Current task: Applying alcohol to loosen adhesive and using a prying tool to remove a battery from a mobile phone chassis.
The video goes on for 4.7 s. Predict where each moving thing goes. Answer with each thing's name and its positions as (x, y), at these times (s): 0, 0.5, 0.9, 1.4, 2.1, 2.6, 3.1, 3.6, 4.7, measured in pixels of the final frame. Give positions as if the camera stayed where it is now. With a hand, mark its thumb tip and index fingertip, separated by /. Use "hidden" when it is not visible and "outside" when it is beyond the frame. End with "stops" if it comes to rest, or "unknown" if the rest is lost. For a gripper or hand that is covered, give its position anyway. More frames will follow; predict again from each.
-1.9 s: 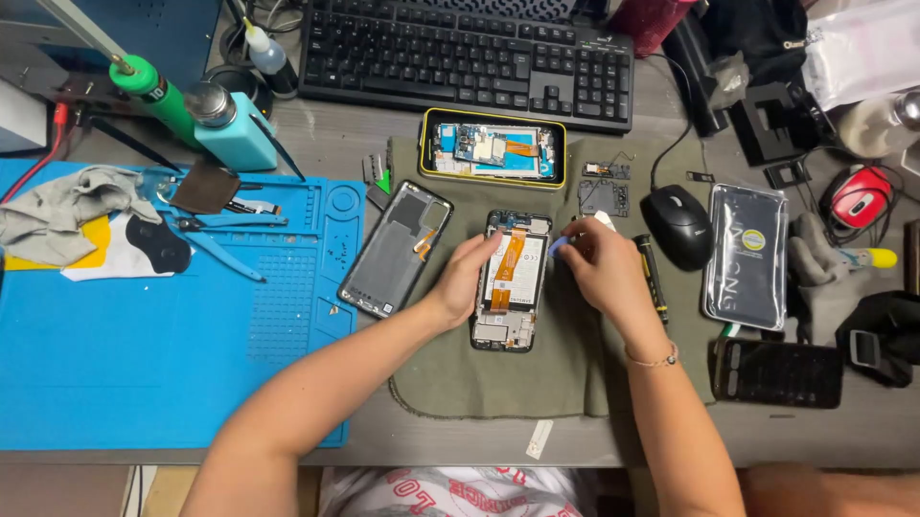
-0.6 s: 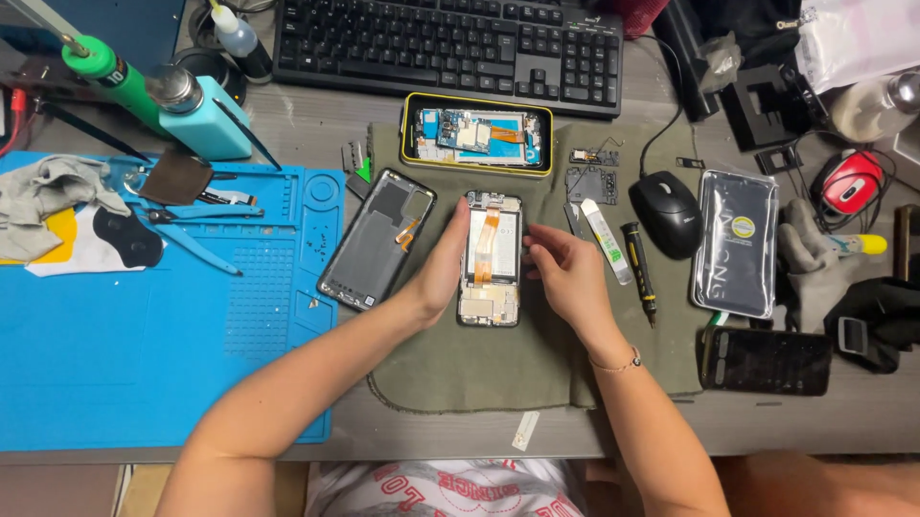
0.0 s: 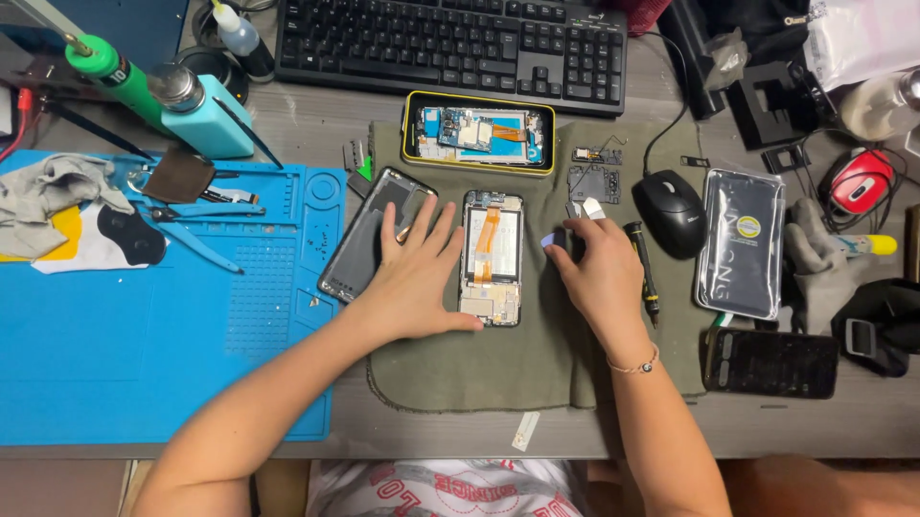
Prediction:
flat metal pry tool with green label: (594, 211) (594, 211) (594, 211) (605, 223) (623, 212) (582, 194) (593, 230) (580, 223) (576, 228)
left hand: (485, 332)/(459, 234) (475, 338)/(463, 234) (462, 263)/(464, 240) (473, 275)/(466, 245) (476, 294)/(466, 244) (469, 338)/(463, 244) stops
right hand: (552, 249)/(568, 228) (524, 262)/(525, 240) (519, 277)/(518, 245) (597, 229)/(602, 213) (616, 223)/(630, 216) (609, 241)/(575, 190) (570, 212)/(580, 213) (567, 216)/(562, 195) (555, 221)/(549, 207)

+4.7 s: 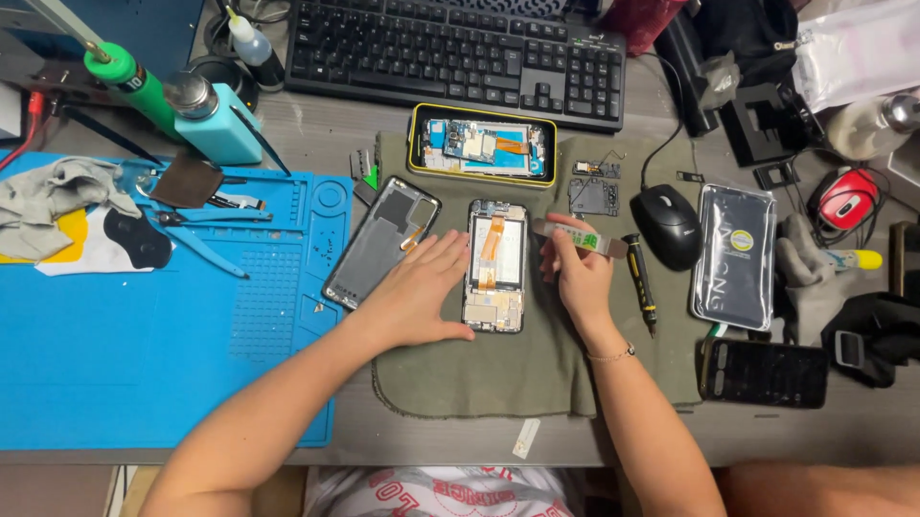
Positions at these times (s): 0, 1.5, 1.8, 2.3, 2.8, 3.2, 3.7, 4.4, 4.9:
flat metal pry tool with green label: (579, 238) (543, 285) stops
black tweezers: (583, 237) (583, 237) (579, 229) (572, 217) (598, 204) (564, 185) (559, 194) stops
right hand: (556, 231)/(551, 217) (609, 255)/(614, 246) (553, 228)/(550, 216) (580, 241)/(595, 242) (594, 226)/(612, 190) (543, 197)/(554, 191) (529, 206)/(539, 200) (529, 206)/(536, 204) (526, 205)/(531, 205)

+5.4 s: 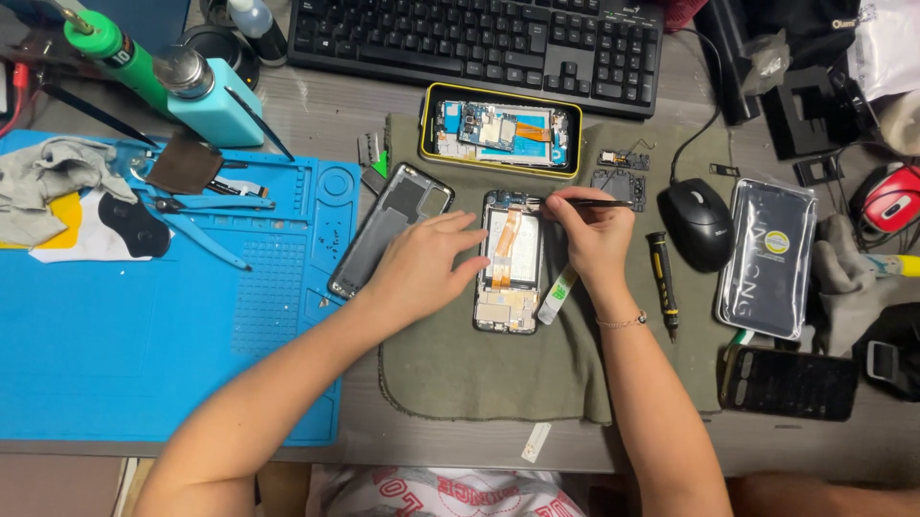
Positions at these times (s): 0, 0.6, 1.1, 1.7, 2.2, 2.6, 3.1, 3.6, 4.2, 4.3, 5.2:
black tweezers: (589, 203) (587, 203) (593, 199) (607, 197) (602, 216) hidden hidden hidden hidden hidden hidden
small circuit board: (516, 201) (516, 201) (516, 201) (516, 201) (516, 201) (522, 203) (515, 200) (514, 200) (524, 194) (529, 187) (545, 125)
left hand: (481, 262)/(483, 231) (522, 207)/(522, 185) (514, 202)/(519, 190) (508, 190)/(510, 201) (513, 200)/(517, 193) (505, 198)/(520, 191) (476, 200)/(484, 178) (475, 221)/(475, 206) (476, 225)/(474, 212) stops
right hand: (546, 198)/(552, 196) (545, 198)/(553, 196) (556, 194)/(563, 193) (580, 188)/(584, 187) (585, 231)/(603, 251) (539, 199)/(542, 200) (531, 201)/(529, 204) (533, 197)/(530, 203) (548, 195)/(544, 200) (552, 191)/(548, 196) (569, 126)/(565, 128)

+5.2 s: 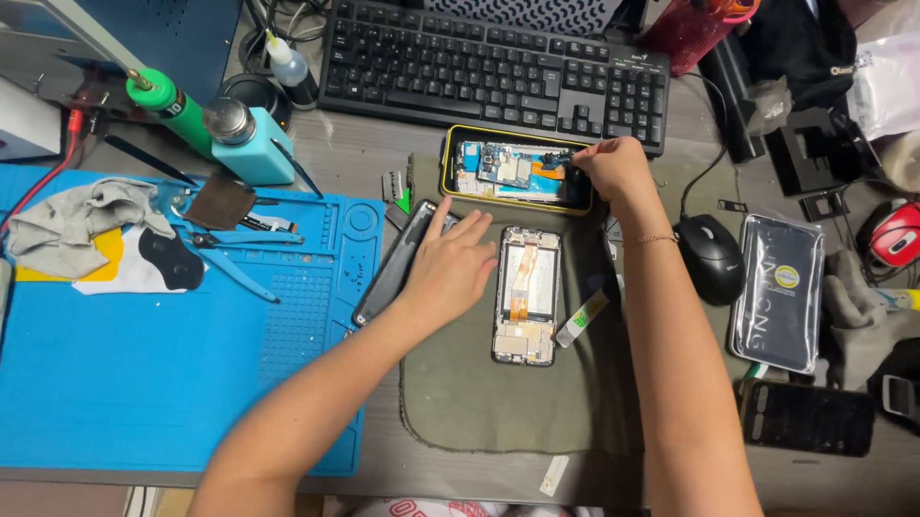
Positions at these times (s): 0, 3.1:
right hand: (581, 162)/(577, 163) (617, 296)/(605, 293)

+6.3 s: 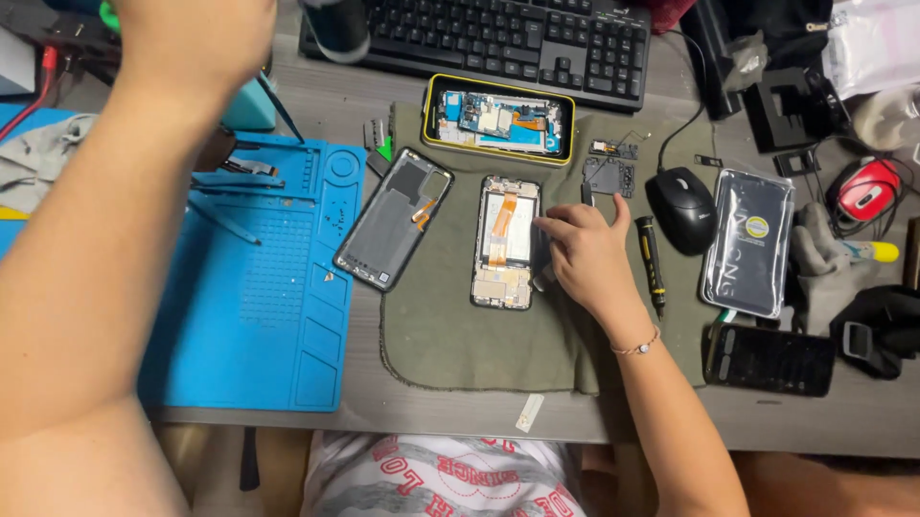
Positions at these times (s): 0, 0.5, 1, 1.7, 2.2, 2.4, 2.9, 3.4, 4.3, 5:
needle-tip alcohol bottle: hidden (471, 196) (493, 210) (606, 213) (620, 214) stops
right hand: (562, 239)/(537, 224) (561, 280)/(538, 260) (591, 298)/(570, 281) (642, 195)/(613, 208) (615, 209)/(657, 200) (612, 206)/(656, 196) (608, 206)/(657, 193) (605, 207)/(657, 194) stops

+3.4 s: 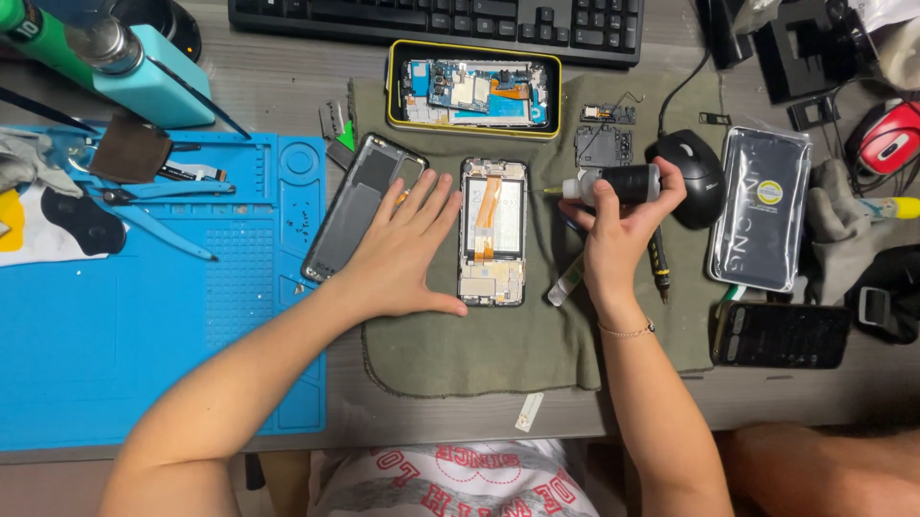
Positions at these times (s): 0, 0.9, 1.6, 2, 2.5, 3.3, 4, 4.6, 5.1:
needle-tip alcohol bottle: (614, 185) (611, 188) (611, 191) (610, 193) (609, 195) (609, 200) (606, 203) stops
right hand: (602, 180)/(659, 161) (603, 184)/(656, 164) (601, 188)/(653, 164) (603, 190)/(654, 167) (602, 194)/(652, 168) (600, 198)/(647, 165) (599, 206)/(644, 166) (597, 211)/(637, 168) (593, 213)/(628, 171)

